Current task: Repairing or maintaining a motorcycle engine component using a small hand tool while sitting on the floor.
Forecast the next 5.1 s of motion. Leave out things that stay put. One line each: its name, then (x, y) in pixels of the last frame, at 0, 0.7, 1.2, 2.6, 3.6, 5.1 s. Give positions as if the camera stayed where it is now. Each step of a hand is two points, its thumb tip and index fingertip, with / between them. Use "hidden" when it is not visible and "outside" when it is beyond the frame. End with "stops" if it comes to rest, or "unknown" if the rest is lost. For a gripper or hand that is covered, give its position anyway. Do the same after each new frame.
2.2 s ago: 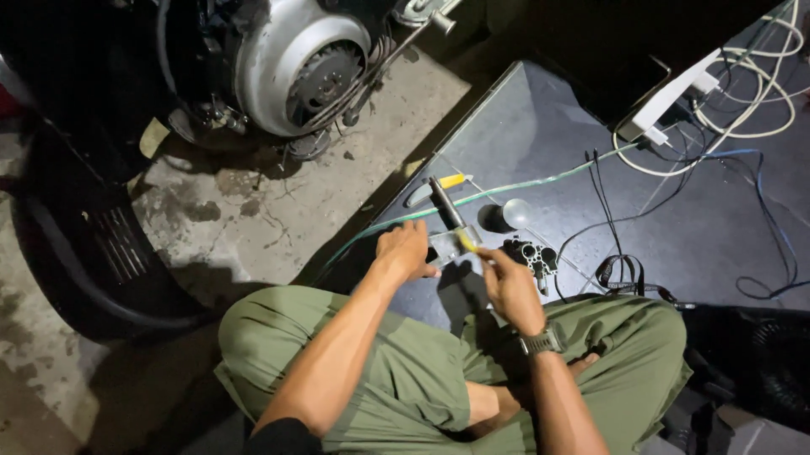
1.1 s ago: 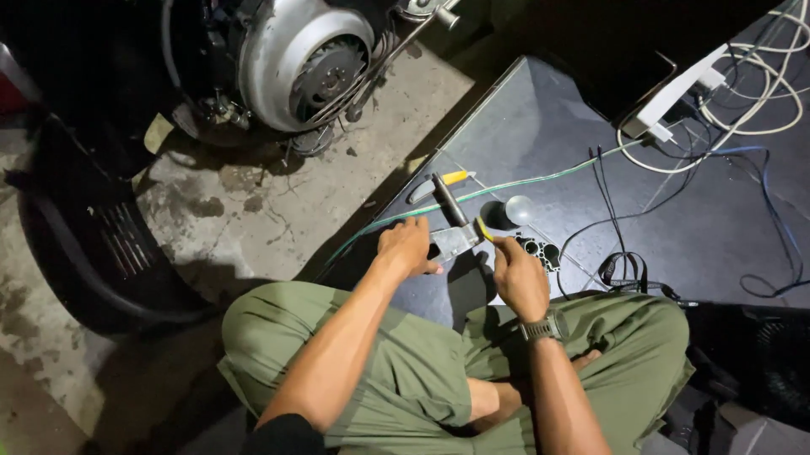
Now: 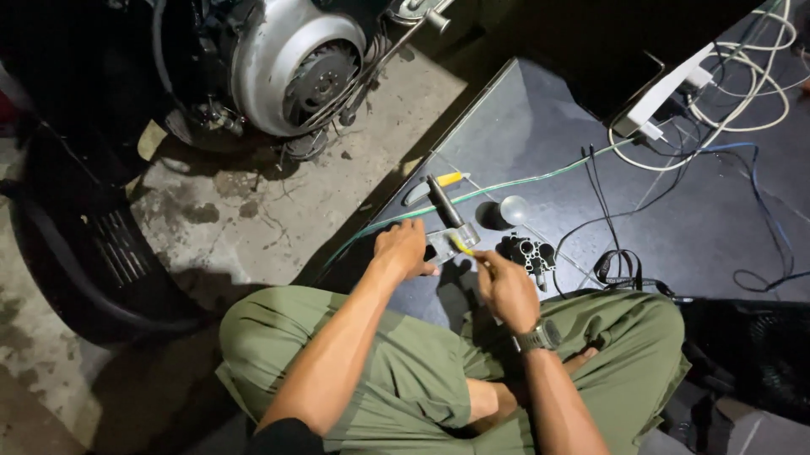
right hand: (482, 271)/(474, 259) (490, 265)/(485, 257) (486, 271)/(478, 262) (491, 262)/(485, 252) (483, 254)/(473, 242) (493, 268)/(485, 258)

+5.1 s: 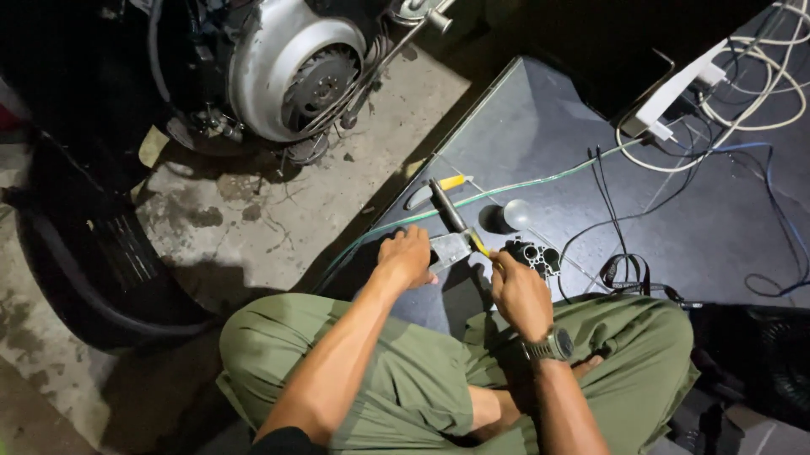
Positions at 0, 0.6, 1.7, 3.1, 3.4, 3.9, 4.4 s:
left hand: (430, 279)/(418, 243) (430, 279)/(416, 243) (431, 280)/(417, 244) (432, 279)/(410, 242) (432, 279)/(410, 242) (420, 258)/(409, 252) (418, 258)/(409, 251)
right hand: (498, 272)/(490, 262) (498, 251)/(490, 244) (490, 260)/(480, 253) (482, 268)/(475, 256) (484, 269)/(477, 257) (483, 275)/(475, 265) (490, 269)/(483, 263)

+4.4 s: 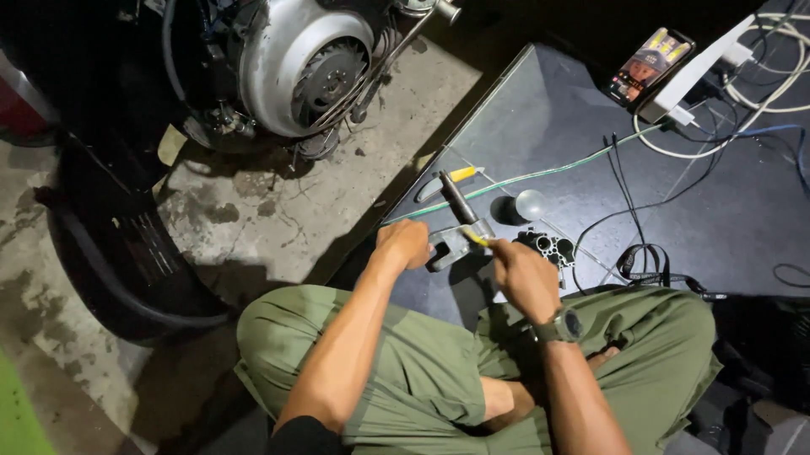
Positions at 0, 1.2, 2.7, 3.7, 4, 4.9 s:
metal linkage arm with shaft: (461, 231) (458, 230) (458, 229) (458, 227) (457, 227) (460, 215)
yellow-handled wire brush: (492, 248) (494, 250) (488, 238) (490, 246) (471, 256) (526, 245)
left hand: (427, 248)/(418, 241) (425, 249)/(422, 238) (423, 248)/(424, 237) (425, 245)/(424, 238) (425, 248)/(418, 240) (457, 226)/(448, 213)
right hand: (500, 259)/(493, 252) (479, 261)/(475, 257) (485, 254)/(471, 248) (481, 257)/(471, 254) (466, 265)/(454, 264) (517, 243)/(511, 237)

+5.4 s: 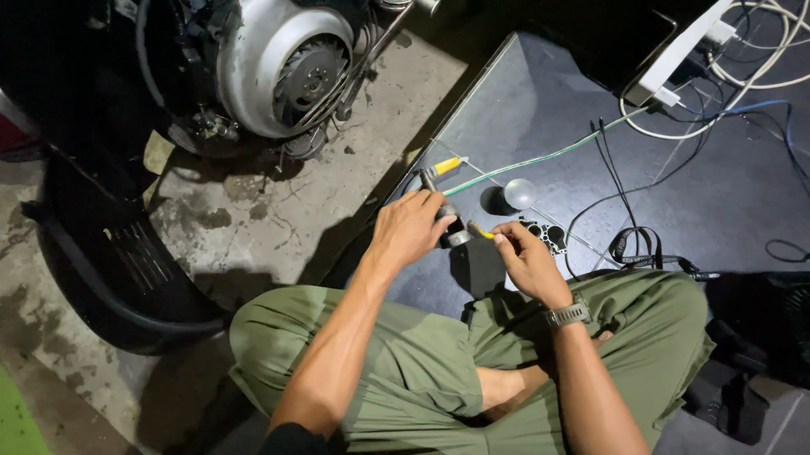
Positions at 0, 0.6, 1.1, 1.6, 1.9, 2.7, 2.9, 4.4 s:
left hand: (450, 221)/(441, 206) (454, 258)/(446, 206) stops
right hand: (500, 241)/(493, 236) (497, 241)/(489, 239) (490, 243)/(482, 241) (494, 240)/(485, 240) (492, 239)/(488, 237) (485, 237)/(480, 237) (481, 236)/(476, 235) (487, 236)/(483, 234)

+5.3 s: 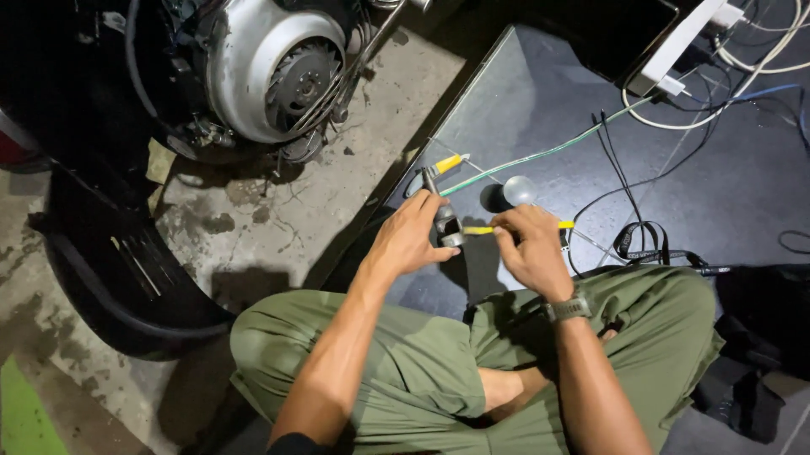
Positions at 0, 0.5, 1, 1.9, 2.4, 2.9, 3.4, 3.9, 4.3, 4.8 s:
right hand: (497, 230)/(494, 230) (487, 232)/(483, 233) (486, 236)/(483, 233) (492, 234)/(487, 231) (494, 231)/(491, 228) (479, 237)/(476, 236) (483, 234)/(478, 234) (497, 230)/(492, 229) (485, 238)/(481, 236) (495, 231)/(490, 230)

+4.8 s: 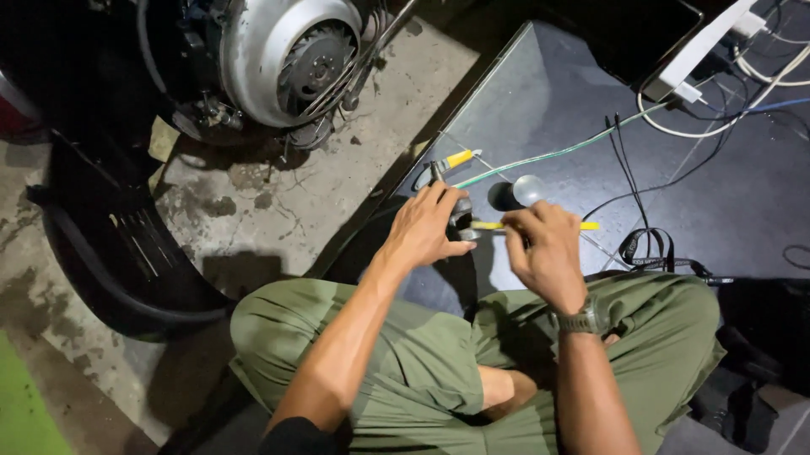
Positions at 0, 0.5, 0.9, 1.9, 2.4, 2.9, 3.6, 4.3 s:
metal linkage arm with shaft: (457, 207) (461, 209) (457, 210) (444, 219) (439, 222) stops
yellow-handled wire brush: (533, 226) (547, 228) (536, 230) (548, 227) (527, 230) (521, 239) (506, 242) (507, 241)
left hand: (468, 250)/(464, 197) (478, 250)/(470, 196) (468, 244)/(477, 190) (467, 247)/(463, 194) (469, 244)/(459, 193) (465, 248)/(456, 197) (465, 249)/(443, 201) (455, 251)/(441, 218)
right hand: (508, 228)/(502, 226) (521, 229)/(518, 226) (512, 231)/(508, 228) (521, 225)/(519, 223) (498, 231)/(496, 229) (500, 235)/(499, 232) (497, 240)/(496, 230) (496, 245)/(497, 239)

